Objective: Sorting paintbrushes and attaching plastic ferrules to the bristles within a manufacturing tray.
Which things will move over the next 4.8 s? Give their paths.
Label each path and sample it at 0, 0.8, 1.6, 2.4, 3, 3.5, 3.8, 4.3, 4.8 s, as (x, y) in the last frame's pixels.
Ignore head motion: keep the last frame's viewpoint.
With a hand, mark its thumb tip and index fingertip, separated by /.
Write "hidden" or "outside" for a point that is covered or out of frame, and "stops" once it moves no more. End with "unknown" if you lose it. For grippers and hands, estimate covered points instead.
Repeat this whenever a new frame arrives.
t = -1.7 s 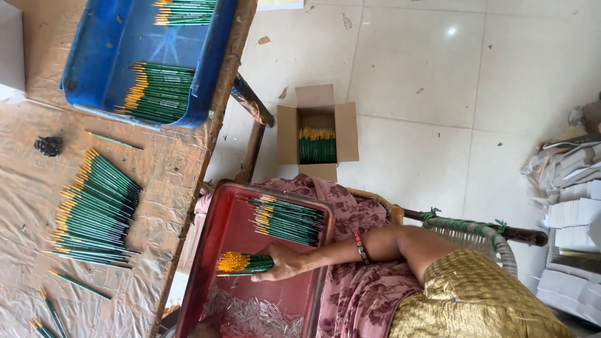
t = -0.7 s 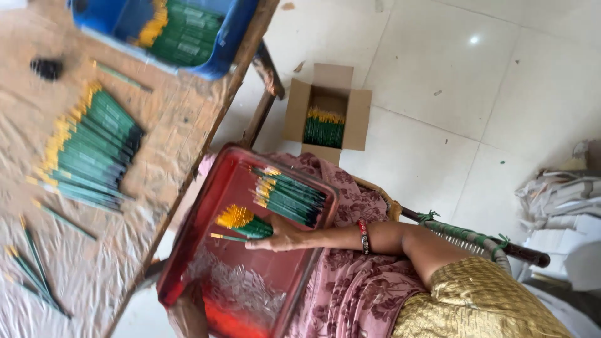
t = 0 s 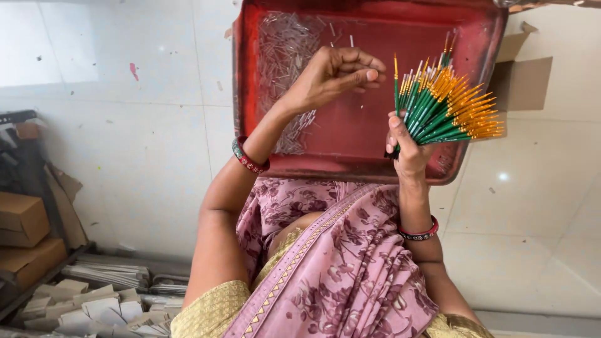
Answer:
bundle of green paintbrushes: (443, 115) (445, 124) (442, 93) (452, 119) (447, 102) (452, 118) (452, 117) (455, 102) (452, 120)
single green paintbrush: hidden hidden hidden (408, 102) (375, 110) stops
single green paintbrush: hidden hidden hidden hidden hidden (410, 106) (409, 107) (370, 105) (373, 115)
left hand: (371, 73)/(380, 66) (386, 50)/(397, 45) (390, 67)/(388, 56) (398, 46)/(414, 43) (383, 64)/(381, 46) (400, 53)/(415, 47) (406, 66)/(414, 63) (392, 75)/(392, 63) (394, 48)/(407, 47)
right hand: (396, 117)/(402, 113) (398, 124)/(403, 120) (426, 91)/(433, 95) (397, 123)/(404, 117) (408, 105)/(415, 105) (403, 120)/(413, 113) (402, 118)/(410, 113) (416, 106)/(425, 101) (401, 122)/(413, 117)

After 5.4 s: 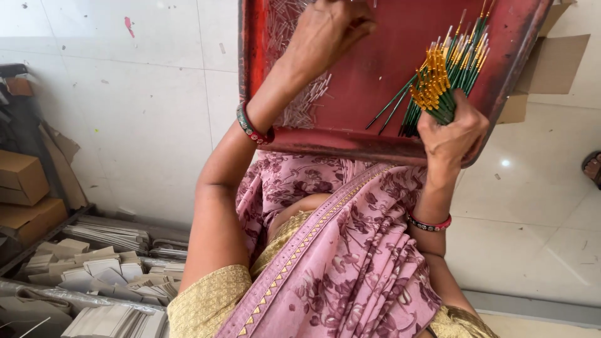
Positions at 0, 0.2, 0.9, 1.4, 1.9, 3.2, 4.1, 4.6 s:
bundle of green paintbrushes: (434, 92) (459, 86) (410, 80) (429, 83) (446, 92) (430, 90) (416, 88) (415, 88)
left hand: (372, 26)/(365, 23) (324, 30)/(321, 24) (341, 45)/(348, 44) (318, 42)/(320, 43) (318, 44)/(318, 44) (353, 148)/(359, 143) (354, 144)/(358, 138) (355, 144)/(359, 138)
right hand: (433, 96)/(440, 106) (436, 88)/(445, 94) (389, 101)/(386, 97) (418, 111)/(421, 103) (431, 112)/(430, 108) (406, 97)/(392, 101) (393, 98)/(383, 103) (393, 99)/(382, 103)

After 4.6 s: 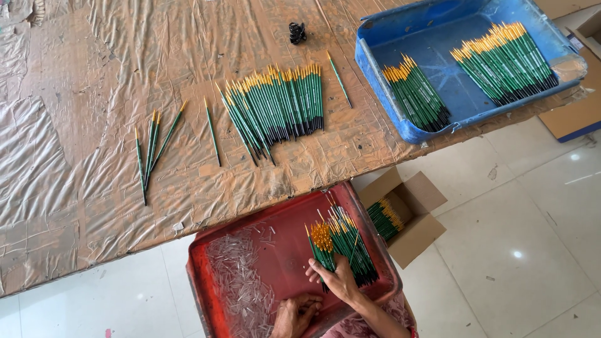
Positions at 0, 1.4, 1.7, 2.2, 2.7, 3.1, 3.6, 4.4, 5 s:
left hand: (317, 305)/(319, 299) (316, 304)/(319, 297) (317, 304)/(319, 298) (320, 305)/(321, 298) (317, 303)/(319, 296) (321, 307)/(324, 301) (324, 310)/(326, 303) stops
right hand: (312, 261)/(311, 267) (312, 260)/(311, 265) (312, 260)/(312, 265) (313, 261)/(312, 267) (313, 260)/(312, 265) (316, 263)/(315, 273) stops

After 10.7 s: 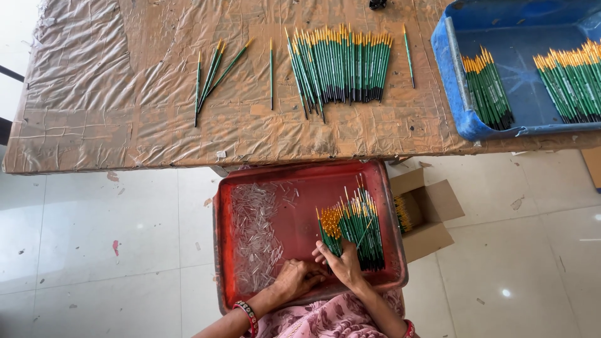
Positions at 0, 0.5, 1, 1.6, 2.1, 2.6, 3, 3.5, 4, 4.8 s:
bundle of green paintbrushes: (331, 231) (341, 221) (374, 239) (379, 248) (348, 241) (372, 233) (372, 236) (366, 229) (380, 222) (349, 227)
single green paintbrush: hidden hidden hidden (346, 235) (332, 226) (332, 239) (332, 239) (332, 239) hidden hidden
single green paintbrush: hidden hidden hidden hidden hidden (346, 231) (340, 234) (326, 232) hidden hidden
left hand: (321, 279)/(324, 274) (322, 271)/(325, 267) (325, 220)/(327, 211) (319, 201)/(330, 197) (323, 206)/(325, 200) (327, 208)/(331, 203) (324, 204)/(333, 201) (319, 207)/(317, 196) (347, 231)/(340, 203) (283, 202)/(282, 198)
right hand: (320, 243)/(318, 247) (325, 232)/(324, 237) (346, 246)/(347, 244) (346, 250)/(349, 249) (337, 242)/(342, 240) (343, 242)/(344, 241) (339, 247)/(342, 243) (341, 232)/(346, 232) (357, 225)/(358, 226) (326, 242)/(325, 244)

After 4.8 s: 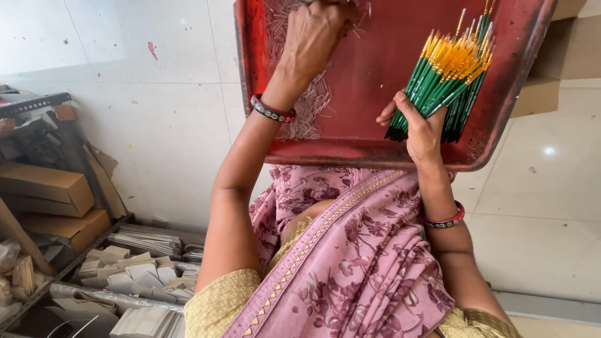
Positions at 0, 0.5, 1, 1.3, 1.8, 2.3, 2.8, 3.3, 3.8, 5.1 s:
bundle of green paintbrushes: (441, 80) (473, 79) (475, 100) (466, 98) (485, 81) (484, 101) (487, 116) (558, 299) (560, 293) (432, 84)
single green paintbrush: hidden hidden (419, 77) (414, 81) (397, 99) (397, 99) (397, 99) hidden hidden hidden
single green paintbrush: hidden hidden hidden hidden hidden (427, 76) (427, 92) (450, 315) (463, 320) hidden
left hand: (343, 21)/(343, 13) (362, 39)/(363, 35) (407, 19)/(426, 13) (411, 32)/(421, 28) (403, 44)/(402, 31) (412, 27)/(429, 23) (416, 35)/(434, 30) (396, 141)/(398, 137) (392, 123)/(395, 115) (352, 25)/(354, 28)
right hand: (397, 97)/(393, 100) (425, 85)/(425, 84) (412, 103)/(419, 96) (409, 102)/(417, 96) (437, 85)/(441, 86) (421, 100)/(429, 97) (421, 118)/(434, 117) (445, 312)/(434, 298) (474, 313)/(452, 301) (394, 92)/(388, 96)

